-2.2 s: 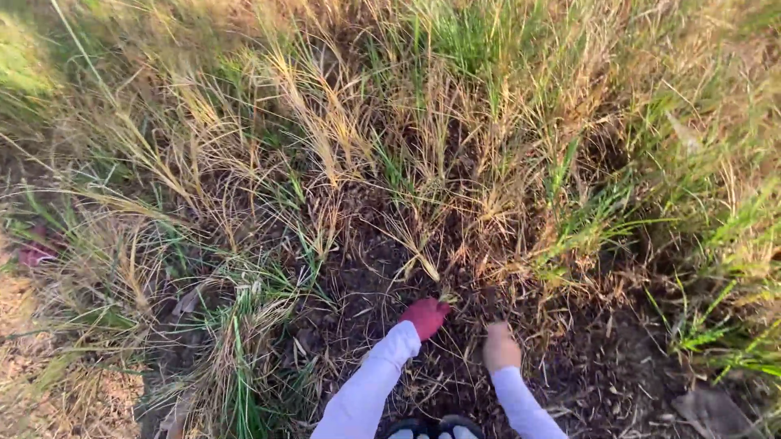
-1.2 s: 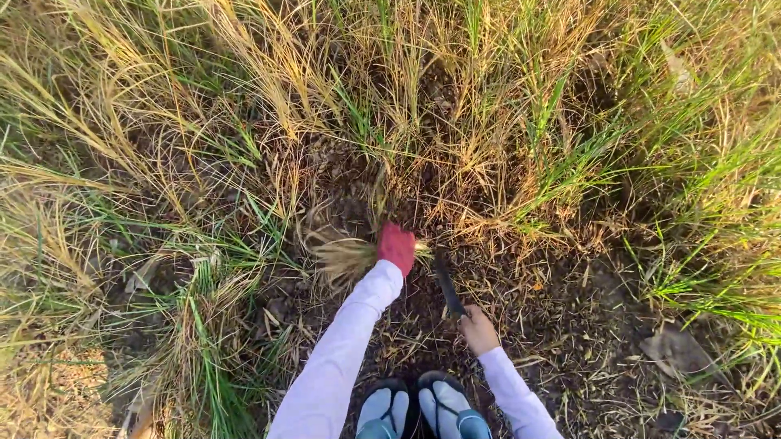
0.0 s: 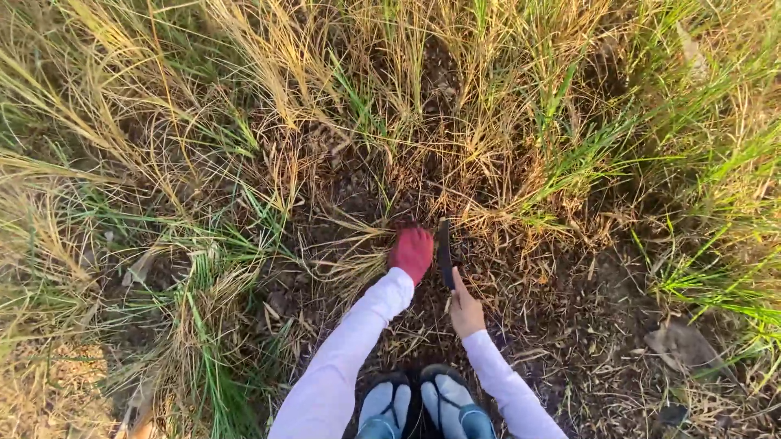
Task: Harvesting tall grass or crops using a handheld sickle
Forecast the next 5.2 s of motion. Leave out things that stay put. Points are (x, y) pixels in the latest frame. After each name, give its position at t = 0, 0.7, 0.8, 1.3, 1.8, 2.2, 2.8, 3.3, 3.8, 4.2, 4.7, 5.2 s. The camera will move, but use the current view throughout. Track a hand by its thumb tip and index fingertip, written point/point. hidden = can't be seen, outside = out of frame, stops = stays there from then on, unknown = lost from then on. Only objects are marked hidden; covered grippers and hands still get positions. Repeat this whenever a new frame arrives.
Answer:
curved dark sickle: (445, 259) (432, 249) (430, 235) (434, 230) (429, 238) (430, 237) (443, 291) (432, 261) (424, 248) (425, 250) (427, 262) (497, 243)
bunch of yellow-green grass: (381, 254) (391, 255) (390, 254) (396, 251) (391, 250) (395, 250) (366, 261) (386, 260) (384, 258) (385, 260) (383, 265) (382, 277)
left hand: (420, 250)/(419, 249) (419, 241)/(414, 244) (420, 237)/(415, 240) (421, 236)/(413, 240) (421, 233)/(412, 245) (423, 237)/(415, 247) (391, 257)/(392, 250) (416, 247)/(404, 257) (415, 233)/(408, 249) (414, 234)/(407, 249) (414, 235)/(406, 247) (410, 247)/(400, 260)
right hand: (452, 292)/(452, 266) (438, 297)/(439, 260) (435, 280)/(435, 246) (433, 275)/(434, 242) (432, 277)/(430, 247) (432, 271)/(428, 247) (460, 324)/(458, 296) (434, 303)/(432, 275) (426, 295)/(425, 264) (428, 288)/(429, 258) (430, 288)/(440, 274) (462, 272)/(467, 275)

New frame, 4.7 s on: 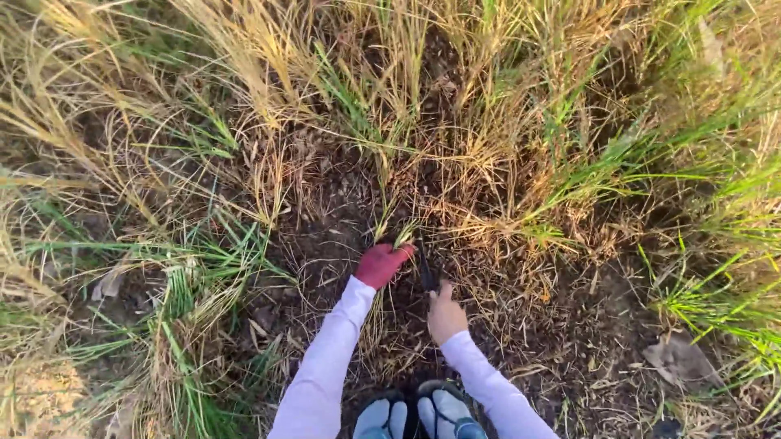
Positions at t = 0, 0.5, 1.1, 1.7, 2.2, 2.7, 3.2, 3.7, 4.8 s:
curved dark sickle: (426, 268) (501, 250) (444, 255) (534, 205) (503, 245) (432, 274) (436, 264) (452, 279) (405, 239)
bunch of yellow-green grass: (382, 278) (380, 287) (396, 310) (400, 310) (401, 312) (396, 311) (344, 306) (273, 274) (272, 278)
left hand: (416, 248)/(405, 258) (410, 258)/(398, 269) (418, 255)/(411, 266) (419, 273)/(417, 268) (415, 259)/(415, 265) (411, 266)/(407, 275) (362, 265)/(356, 268) (311, 280)/(236, 252) (352, 273)/(351, 279)
right hand: (429, 296)/(440, 280) (464, 281)/(469, 283) (458, 285)/(462, 288) (494, 257)/(491, 260) (484, 282)/(476, 274) (454, 300)/(461, 301) (443, 288)/(444, 301) (464, 315)/(458, 327) (424, 289)/(418, 286)

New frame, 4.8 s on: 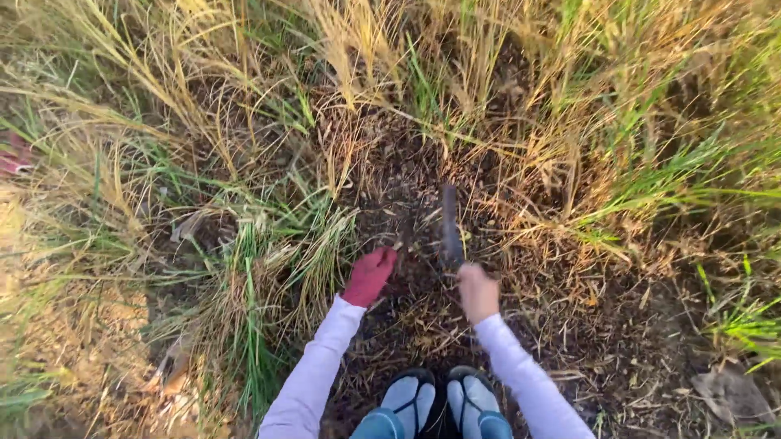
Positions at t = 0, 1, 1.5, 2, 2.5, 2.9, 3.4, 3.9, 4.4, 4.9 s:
curved dark sickle: (451, 232) (574, 305) (573, 271) (637, 213) (651, 213) (561, 271) (537, 281) (578, 213) (558, 216) (496, 235)
small tuft of dry straw: hidden (548, 238) (543, 229) (555, 242) (477, 217) hidden hidden hidden hidden hidden
thin clump of dry stalks: hidden hidden hidden hidden hidden hidden (503, 178) (497, 229) (482, 225) (480, 223)
left hand: (399, 255)/(396, 261) (515, 293)/(518, 293) (538, 232)/(521, 242) (549, 255)/(535, 264) (469, 229)/(462, 236) (465, 197)/(441, 180) (499, 213)/(513, 195) (504, 240)/(495, 239) (498, 230)/(491, 241) (495, 236)/(493, 244)
right hand: (464, 281)/(458, 278) (571, 343)/(552, 346) (589, 314)/(579, 316) (621, 269)/(611, 274) (612, 258)/(600, 265) (564, 304)/(552, 313) (546, 318)/(535, 323) (574, 253)/(572, 263) (572, 258)/(559, 267) (516, 281)/(513, 273)

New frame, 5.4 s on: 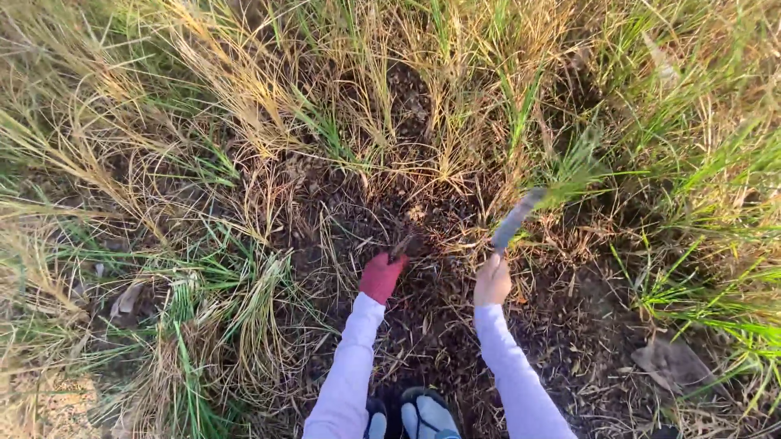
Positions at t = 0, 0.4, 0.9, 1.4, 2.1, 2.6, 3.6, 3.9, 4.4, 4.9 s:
curved dark sickle: (512, 222) (431, 241) (474, 270) (542, 290) (535, 287) (456, 307) (521, 301) (516, 267) (592, 221) (518, 250)
thin clump of dry stalks: (400, 248) (367, 240) (310, 266) (323, 270) (323, 270) (323, 270) hidden hidden hidden hidden
tuft of green grass: (543, 195) (543, 195) (543, 195) (543, 195) (543, 195) (543, 195) (441, 206) (460, 241) (440, 301) (446, 305)
left hand: (407, 253)/(400, 262) (372, 255)/(370, 257) (426, 263)/(394, 240) (446, 297)/(440, 301) (441, 293)/(435, 306) (441, 307)/(438, 323) (472, 215)/(474, 210) (499, 240)/(477, 245) (487, 254)/(479, 250) (484, 231)/(480, 245)
right hand: (482, 278)/(486, 278) (454, 278)/(461, 284) (491, 301)/(489, 311) (510, 342)/(503, 343) (506, 328)/(506, 329) (476, 341)/(474, 358) (506, 334)/(499, 335) (528, 304)/(525, 307) (576, 261)/(563, 259) (518, 276)/(510, 285)

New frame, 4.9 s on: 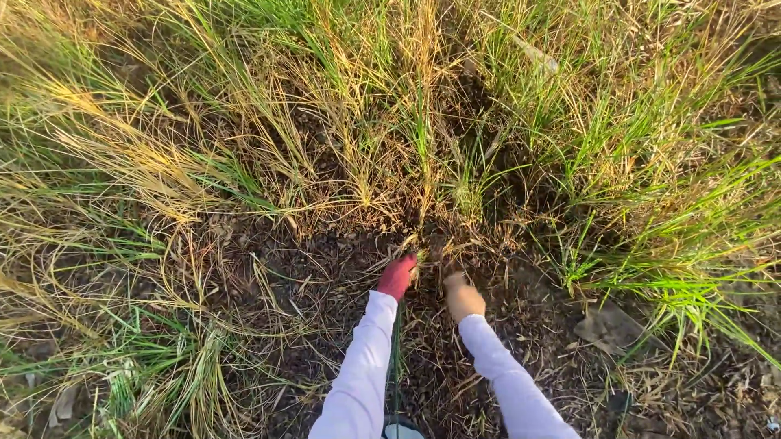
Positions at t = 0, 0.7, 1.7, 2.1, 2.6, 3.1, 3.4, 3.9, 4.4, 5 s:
curved dark sickle: (449, 260) (436, 262) (458, 204) (451, 253) (438, 259) (459, 211) (441, 223) (486, 225) (426, 224) (423, 254)
tuft of green grass: (398, 329) (401, 326) (309, 256) (316, 265) stops
left hand: (414, 249)/(417, 262) (403, 244)/(405, 249) (373, 230)/(350, 215) (432, 254)/(416, 223) (417, 265)/(412, 259) (409, 250)/(404, 261) (407, 239)/(406, 247) (401, 266)/(401, 248) (403, 252)/(399, 258) (397, 253)/(397, 255)
right hand: (454, 286)/(451, 295) (447, 286)/(446, 290) (473, 247)/(469, 254) (461, 286)/(464, 286) (452, 286)/(451, 284) (458, 254)/(462, 258) (457, 263)/(455, 263) (461, 255)/(460, 260) (444, 253)/(452, 266) (452, 258)/(453, 262)

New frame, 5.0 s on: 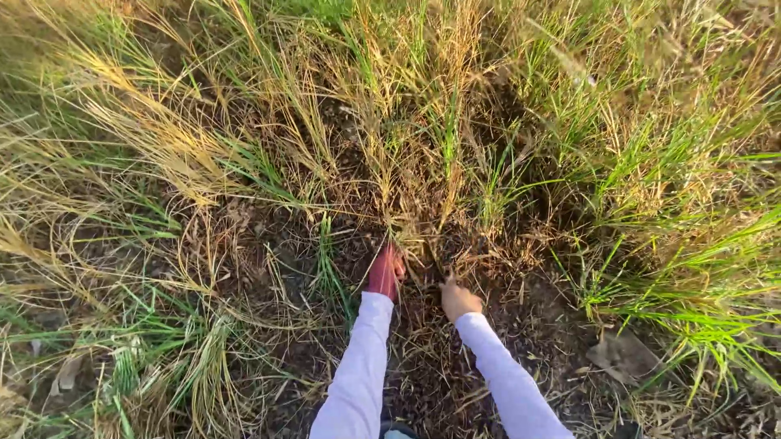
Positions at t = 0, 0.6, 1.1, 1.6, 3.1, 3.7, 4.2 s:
curved dark sickle: (436, 262) (512, 230) (435, 252) (460, 265) (439, 249) (447, 259) (415, 265)
handful of dry grass: (408, 244) (407, 260) (367, 243) hidden hidden hidden hidden
clump of long golden grass: hidden hidden hidden (383, 177) (383, 177) (383, 177) (296, 209)
left hand: (410, 259)/(409, 261) (417, 285)/(409, 296) (367, 248)/(381, 246) (318, 300)/(251, 293) (428, 250)/(421, 268) (422, 252)/(410, 258) (368, 225)/(367, 221)
right hand: (465, 270)/(466, 273) (494, 270)/(483, 279) (449, 289)/(454, 303) (469, 301)/(458, 314) (459, 289)/(462, 290) (457, 297)/(458, 306) (429, 300)/(428, 315)

